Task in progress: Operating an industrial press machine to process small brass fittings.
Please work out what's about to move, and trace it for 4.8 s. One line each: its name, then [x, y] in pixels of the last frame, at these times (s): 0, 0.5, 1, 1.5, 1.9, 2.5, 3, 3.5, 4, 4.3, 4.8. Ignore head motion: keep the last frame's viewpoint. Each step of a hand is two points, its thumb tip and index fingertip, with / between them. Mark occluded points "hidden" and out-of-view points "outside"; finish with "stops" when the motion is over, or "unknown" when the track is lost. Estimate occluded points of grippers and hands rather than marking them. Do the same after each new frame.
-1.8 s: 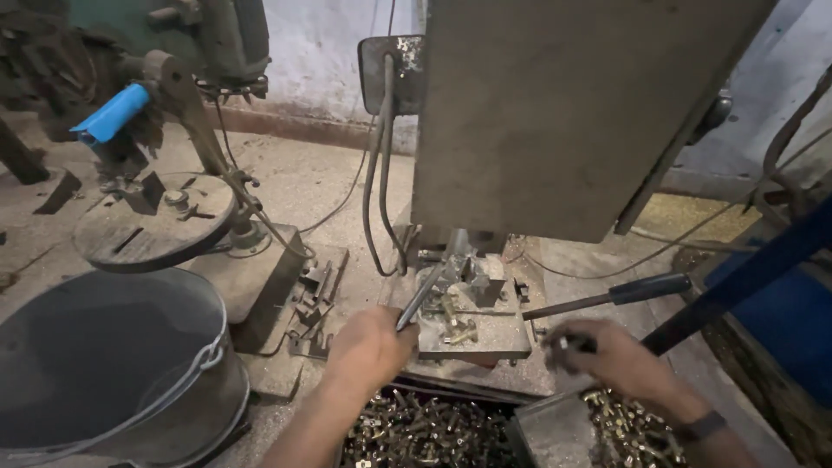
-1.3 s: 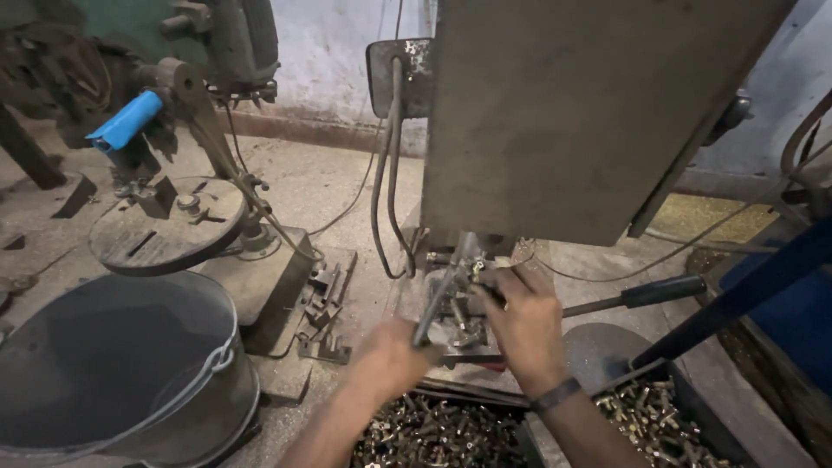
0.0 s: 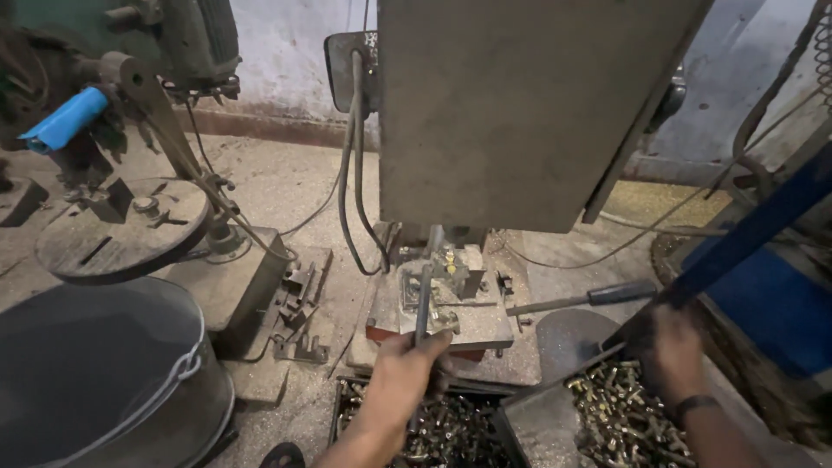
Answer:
steel clamp lever rod: [421, 322] [398, 314] [390, 313] [394, 315] [420, 333] [420, 318] [420, 320] [402, 321] [385, 314] [391, 313] [416, 328]
small brass fitting: hidden hidden hidden [454, 310] [445, 272] [447, 265] [447, 265] [447, 265] hidden hidden hidden
small brass fitting: hidden hidden hidden hidden hidden hidden hidden hidden hidden [485, 331] [440, 266]
left hand: [443, 334]/[444, 361] [408, 343]/[399, 355] [400, 333]/[385, 342] [403, 334]/[382, 340] [439, 363]/[416, 377] [437, 330]/[448, 347] [439, 332]/[442, 355] [414, 342]/[395, 354] [389, 333]/[377, 334] [393, 336]/[380, 338] [431, 364]/[407, 379]

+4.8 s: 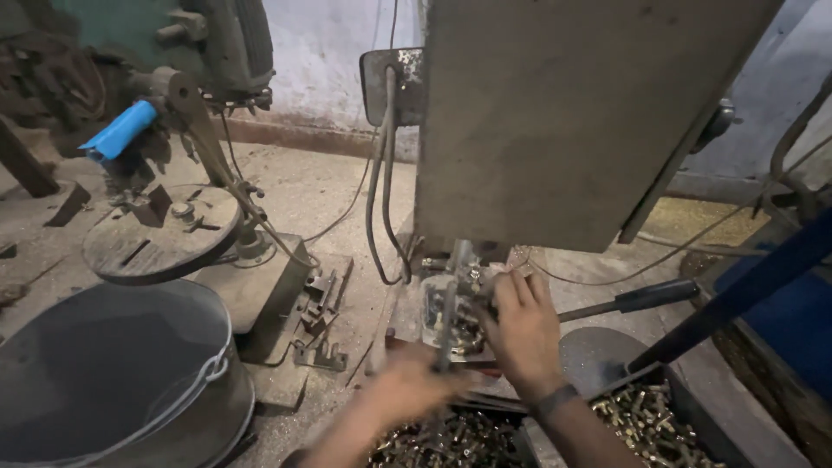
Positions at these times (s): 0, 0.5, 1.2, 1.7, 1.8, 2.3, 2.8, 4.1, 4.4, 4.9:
steel clamp lever rod: [445, 338] [447, 329] [450, 327] [434, 330] [427, 322] [425, 330] [439, 334] [436, 330] [449, 334] [451, 328]
feed lever with black grip: [614, 304] [612, 324] [618, 322] [623, 306] [623, 306] [623, 306] [623, 306] [623, 306] [623, 306] [615, 329]
small brass fitting: hidden hidden hidden hidden hidden [547, 364] [516, 310] [483, 276] stops
left hand: [460, 375]/[434, 388] [468, 342]/[471, 370] [469, 341]/[471, 368] [444, 355]/[420, 359] [435, 348]/[415, 351] [460, 330]/[436, 298] [465, 347]/[469, 335] [470, 345]/[460, 349] [476, 351]/[477, 373] [466, 337]/[463, 365]
right hand: [476, 303]/[494, 286] [631, 317]/[640, 308] [681, 318]/[684, 320] [604, 467]/[607, 465] [598, 462]/[603, 463] [550, 379]/[557, 379] [524, 330]/[532, 322] [487, 303]/[497, 297] [545, 284]/[561, 276] [641, 314]/[653, 310]

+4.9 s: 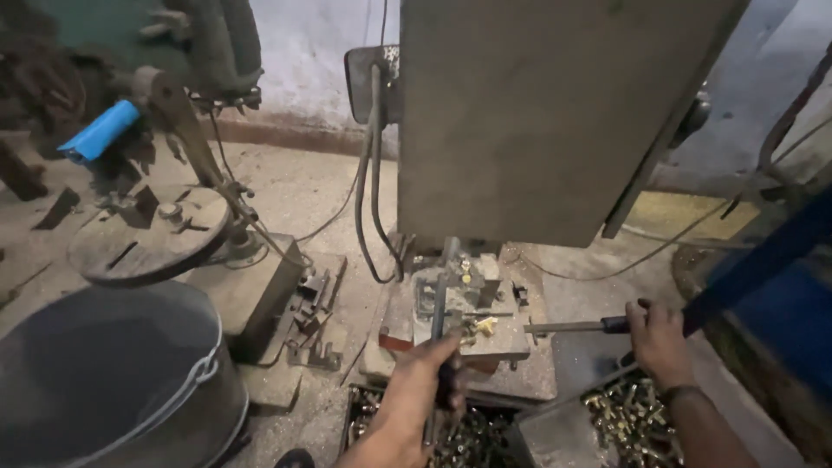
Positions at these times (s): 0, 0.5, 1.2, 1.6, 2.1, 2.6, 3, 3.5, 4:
steel clamp lever rod: [437, 329] [438, 333] [405, 326] [404, 320] [416, 337] [433, 334] [435, 333] [427, 334] [403, 327]
feed lever with black grip: [603, 325] [608, 329] [602, 307] [602, 307] [602, 307] [603, 320] [602, 336] [599, 307] [599, 307]
small brass fitting: hidden hidden hidden [527, 355] [458, 283] [460, 278] [460, 278] [460, 278] hidden
left hand: [453, 337]/[450, 366] [457, 339]/[457, 369] [409, 348]/[401, 341] [408, 344]/[398, 334] [431, 367]/[414, 364] [453, 342]/[453, 371] [453, 339]/[453, 368] [447, 354]/[448, 372] [420, 339]/[412, 297]
right hand: [629, 310]/[641, 305] [680, 308]/[679, 315] unknown

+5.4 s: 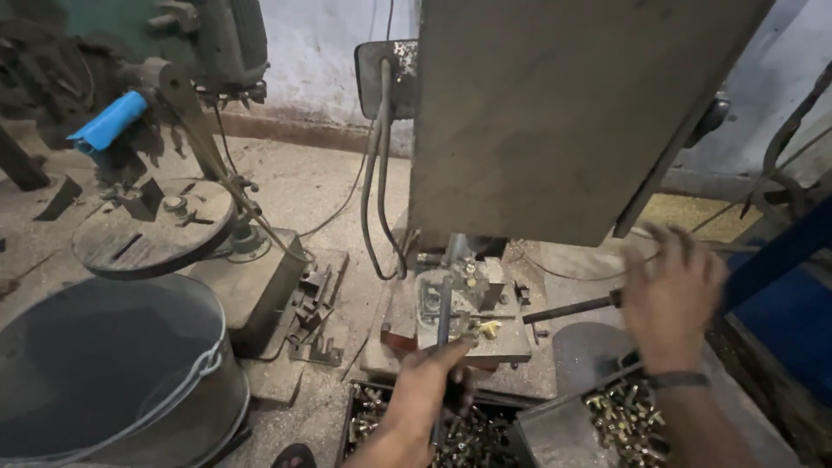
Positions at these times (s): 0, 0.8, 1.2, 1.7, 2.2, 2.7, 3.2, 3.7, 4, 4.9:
steel clamp lever rod: [443, 329] [443, 328] [441, 334] [405, 318] [408, 321] [441, 328] [442, 327] [443, 331] [405, 321] [417, 337]
feed lever with black grip: [608, 302] [610, 329] [608, 301] [608, 301] [608, 301] [607, 309] [606, 334] [616, 315] [603, 306] [603, 306]
handful of brass fittings: hidden hidden hidden [469, 334] [469, 334] [469, 334] [469, 334] [469, 334] [469, 334] [461, 366]
left hand: [471, 346]/[466, 374] [467, 340]/[463, 366] [454, 352]/[441, 370] [413, 340]/[399, 338] [419, 345]/[399, 348] [464, 338]/[464, 369] [459, 335]/[463, 367] [465, 350]/[463, 370] [426, 336]/[407, 292] [444, 354]/[441, 362]
right hand: [617, 264]/[645, 242] [661, 310]/[662, 316] [647, 391]/[645, 389] [568, 454]/[571, 450] [470, 295]/[483, 281] [644, 286]/[661, 272] [637, 323]/[639, 320] [667, 291]/[698, 274] [494, 349]/[492, 317] [494, 372]/[494, 361]

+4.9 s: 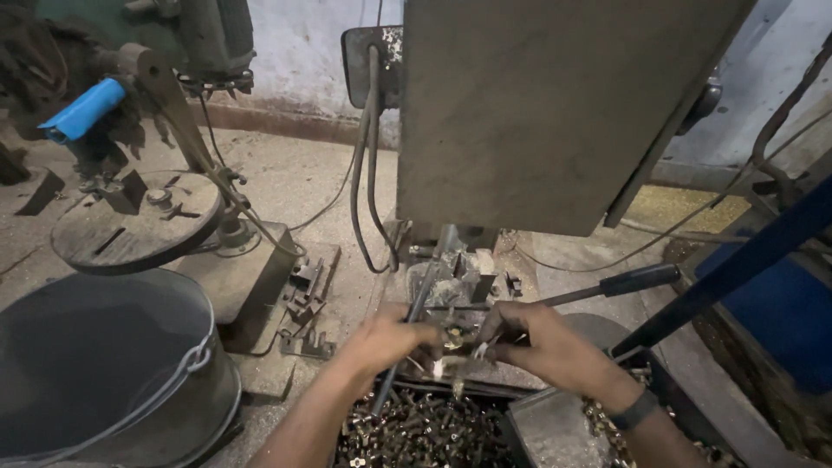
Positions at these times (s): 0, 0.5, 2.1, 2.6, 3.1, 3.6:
steel clamp lever rod: [410, 322] [412, 315] [415, 304] [416, 307] [418, 305] [428, 319]
small brass fitting: hidden hidden hidden [586, 396] [458, 282] [454, 262]
left hand: [436, 338]/[434, 347] [420, 327]/[409, 319] [422, 322]/[417, 318] [426, 320]/[417, 313] [427, 323]/[414, 314] [455, 334]/[457, 356]
right hand: [487, 356]/[486, 345] [467, 366]/[454, 342] unknown

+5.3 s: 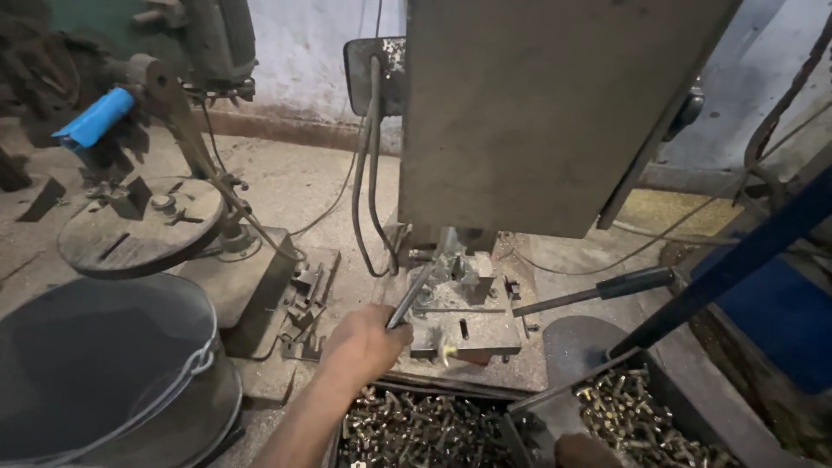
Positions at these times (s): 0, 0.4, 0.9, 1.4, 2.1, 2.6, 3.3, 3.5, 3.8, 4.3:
steel clamp lever rod: [402, 309] [408, 309] [435, 331] [436, 320] [434, 323] [401, 305] [402, 308] [407, 311] [438, 325] [438, 317]
feed lever with black grip: [595, 291] [595, 291] [595, 291] [598, 317] [597, 292] [597, 292] [597, 292] [597, 292] [597, 292] [599, 318]
small brass fitting: hidden [498, 336] [461, 267] [465, 266] [465, 266] [465, 266] hidden hidden hidden hidden
small brass fitting: hidden hidden hidden hidden hidden hidden [476, 304] [463, 270] stops
left hand: [409, 330]/[396, 325] [414, 330]/[400, 331] [465, 370]/[431, 386] [457, 335]/[458, 357] [454, 346]/[449, 359] [407, 330]/[395, 330] [411, 329]/[396, 332] [419, 338]/[401, 343] [467, 343]/[454, 360] [455, 332]/[456, 358]

